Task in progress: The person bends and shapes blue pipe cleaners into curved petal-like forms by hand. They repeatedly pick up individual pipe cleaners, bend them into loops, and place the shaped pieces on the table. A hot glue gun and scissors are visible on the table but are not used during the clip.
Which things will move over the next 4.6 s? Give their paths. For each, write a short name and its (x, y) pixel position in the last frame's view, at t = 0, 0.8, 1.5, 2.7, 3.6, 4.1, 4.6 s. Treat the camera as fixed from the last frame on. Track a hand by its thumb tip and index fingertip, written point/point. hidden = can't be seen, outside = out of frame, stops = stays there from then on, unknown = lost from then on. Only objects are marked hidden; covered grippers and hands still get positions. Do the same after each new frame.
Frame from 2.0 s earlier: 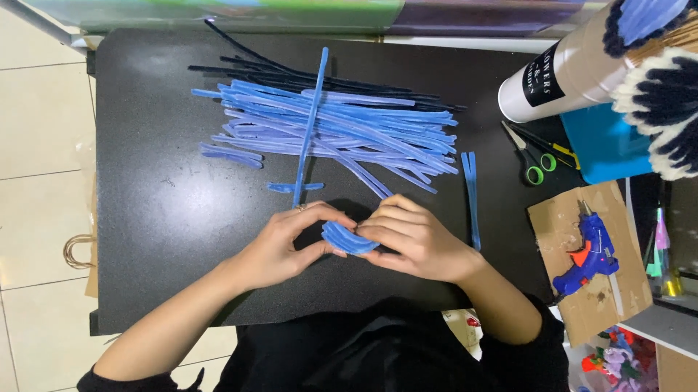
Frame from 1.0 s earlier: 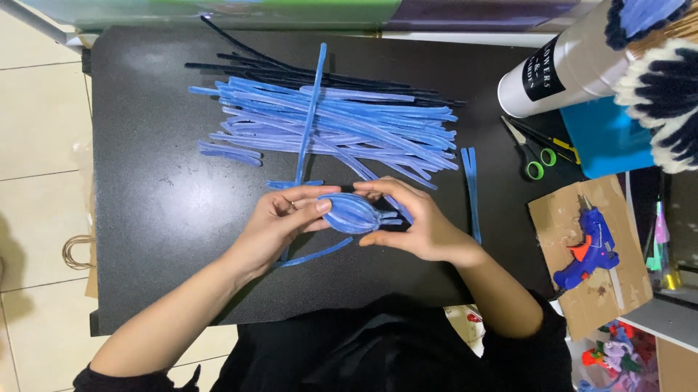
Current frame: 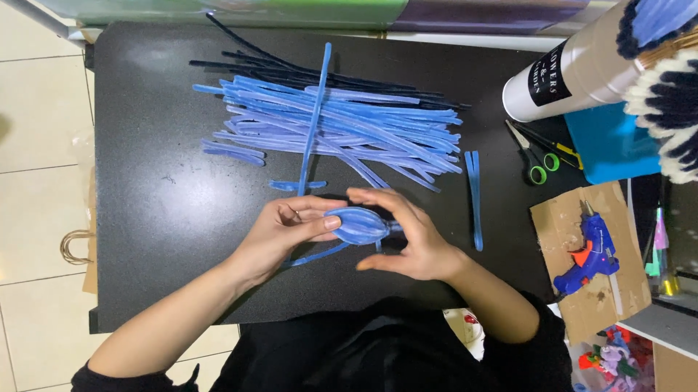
blue pipe cleaner petal: (359, 225) (361, 244) (340, 213) (349, 240) (335, 228) (333, 219) (334, 222)
left hand: (340, 224)/(347, 206) (337, 255)/(352, 220) (354, 230)/(358, 193) (357, 247)/(374, 232) (344, 226)/(354, 212) (335, 214)/(344, 202) (323, 203)/(339, 197)
right hand: (354, 268)/(358, 196) (363, 256)/(361, 215) (345, 238)/(352, 220) (354, 233)/(339, 211) (343, 253)/(338, 199) (347, 234)/(343, 219) (335, 245)/(330, 214)

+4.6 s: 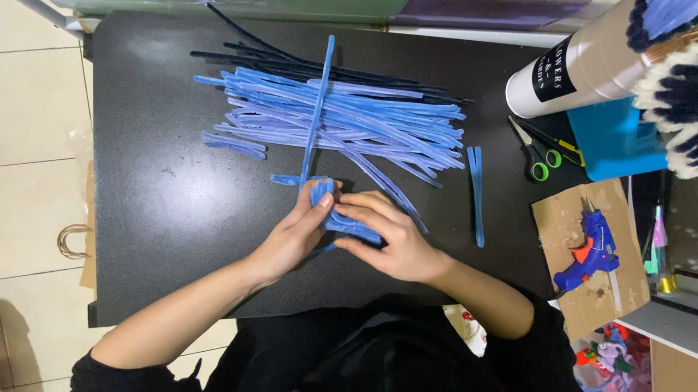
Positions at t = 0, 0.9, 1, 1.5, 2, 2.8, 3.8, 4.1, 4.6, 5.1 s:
blue pipe cleaner petal: (337, 216) (339, 209) (340, 209) (345, 207) (342, 207) (356, 213) (359, 214) (353, 212) (371, 202) (363, 211)
left hand: (326, 196)/(342, 191) (348, 226)/(343, 173) (352, 233)/(342, 167) (355, 236)/(340, 171) (356, 235)/(342, 165) (341, 211)/(351, 196) (342, 211)/(347, 196) (337, 205)/(345, 193) (352, 233)/(346, 182) (347, 221)/(352, 200)
right hand: (338, 239)/(333, 208) (348, 225)/(350, 205) (349, 228)/(352, 206) (354, 226)/(357, 204) (350, 227)/(353, 207) (374, 220)/(362, 200) (364, 232)/(358, 195) (352, 223)/(346, 190) (371, 215)/(369, 182) (364, 225)/(363, 194)

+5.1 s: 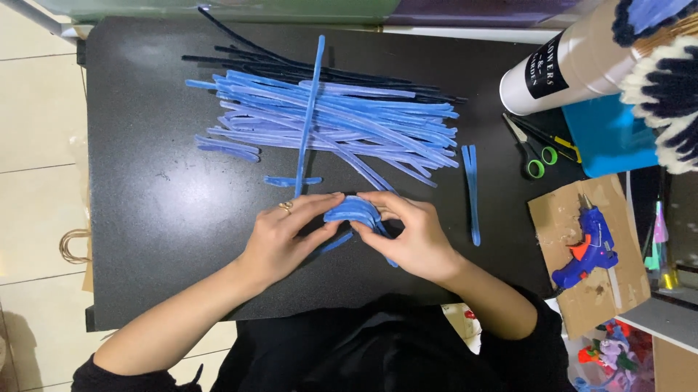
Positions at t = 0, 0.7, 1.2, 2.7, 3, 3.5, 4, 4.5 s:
blue pipe cleaner petal: (356, 211) (354, 215) (358, 216) (499, 137) stops
folded blue pipe cleaner: (472, 195) (472, 195) (472, 195) (472, 195) (472, 195) (472, 195) (475, 191) (373, 231)
left hand: (339, 221)/(343, 200) (345, 225)/(343, 193) (345, 219)/(347, 199) (293, 190)/(318, 182) (277, 178)/(300, 166) (281, 181)/(288, 161) (295, 193)/(287, 170) (351, 240)/(359, 197)
right hand: (357, 225)/(355, 195) (352, 229)/(351, 214) (355, 228)/(357, 215) outside (364, 295)/(361, 289) (346, 219)/(342, 214) (465, 198)/(479, 186) (375, 240)/(376, 220)

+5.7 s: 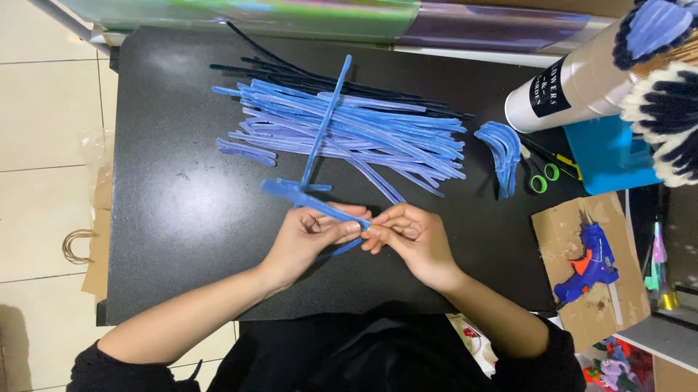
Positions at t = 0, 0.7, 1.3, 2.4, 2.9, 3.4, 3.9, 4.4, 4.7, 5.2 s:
folded blue pipe cleaner: (318, 205) (351, 202) (332, 202) (330, 204) (344, 203) (431, 193) (492, 202) (456, 197) (416, 208) (387, 219)
short lavender pipe cleaner piece: (246, 147) (246, 147) (246, 147) (246, 147) (246, 147) (246, 147) (248, 156) (289, 180) (350, 213) (363, 234)
short lavender pipe cleaner bunch: (245, 154) (245, 154) (245, 154) (245, 154) (245, 154) (245, 154) (253, 164) (251, 178) (250, 188) (250, 188)
left hand: (359, 226)/(364, 208) (306, 179)/(312, 165) (350, 214)/(352, 204) (355, 219)/(355, 205) (331, 195)/(335, 191) (234, 165)/(254, 154) (234, 170)/(234, 142) (277, 188)/(285, 175) (341, 227)/(344, 213) (365, 242)/(373, 244)
right hand: (370, 228)/(369, 222) (404, 224)/(403, 219) (383, 236)/(386, 213) (379, 228)/(376, 216) (404, 227)/(398, 221) (436, 220)/(423, 208) (498, 218)/(472, 215) (464, 219)/(450, 205) (397, 229)/(397, 206) (359, 235)/(360, 222)

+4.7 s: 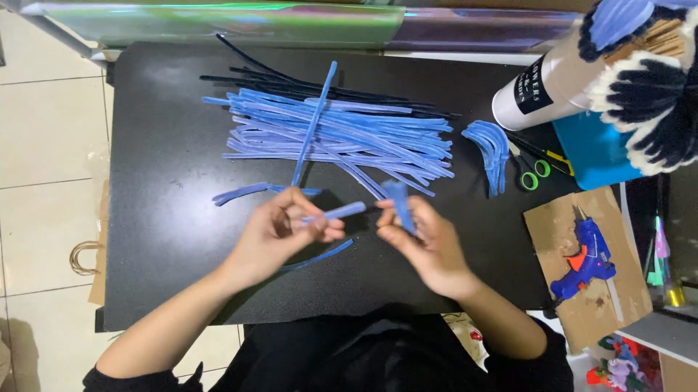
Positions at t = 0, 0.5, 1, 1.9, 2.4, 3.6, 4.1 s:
folded blue pipe cleaner: (400, 207) (371, 219) (378, 220) (347, 208) (375, 190) (402, 204) (534, 180)
short lavender pipe cleaner piece: (336, 213) (350, 235) (351, 234) (344, 234) (347, 248) hidden (403, 211)
left hand: (325, 227)/(329, 213) (350, 242)/(359, 244) (350, 245)/(356, 238) (344, 240)/(347, 237) (348, 255)/(350, 255) (345, 239)/(344, 239) (307, 203)/(314, 195)
right hand: (384, 229)/(383, 206) (346, 235)/(347, 223) (353, 237)/(355, 226) (356, 217)/(343, 212) (378, 170)/(359, 172) (354, 206)/(362, 206) (481, 176)/(492, 179)

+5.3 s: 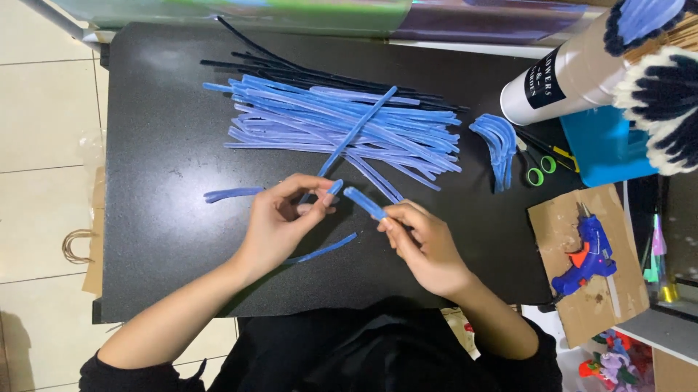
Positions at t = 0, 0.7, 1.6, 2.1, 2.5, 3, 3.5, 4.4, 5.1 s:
folded blue pipe cleaner: (371, 207) (382, 214) (372, 211) (366, 198) (368, 200) (369, 201) (366, 217) (369, 155) (360, 161)
short lavender pipe cleaner piece: hidden hidden (401, 287) hidden hidden hidden (387, 286) hidden hidden
short blue pipe cleaner piece: (333, 191) (330, 201) (332, 194) (337, 191) (336, 189) (339, 191) (354, 214) (342, 214) hidden
left hand: (333, 202)/(336, 185) (334, 200)/(337, 187) (344, 209)/(340, 193) (338, 207)/(334, 190) (338, 209)/(334, 195) (339, 214)/(336, 200) (347, 227)/(353, 215) (354, 230)/(348, 183) (321, 211)/(325, 216)
right hand: (388, 220)/(377, 224) (338, 224)/(341, 212) (357, 214)/(350, 209) (372, 209)/(361, 207) (373, 207)/(372, 205) (371, 208)/(369, 208) (360, 196)/(343, 191) (386, 125)/(365, 121) (344, 167)/(318, 171)

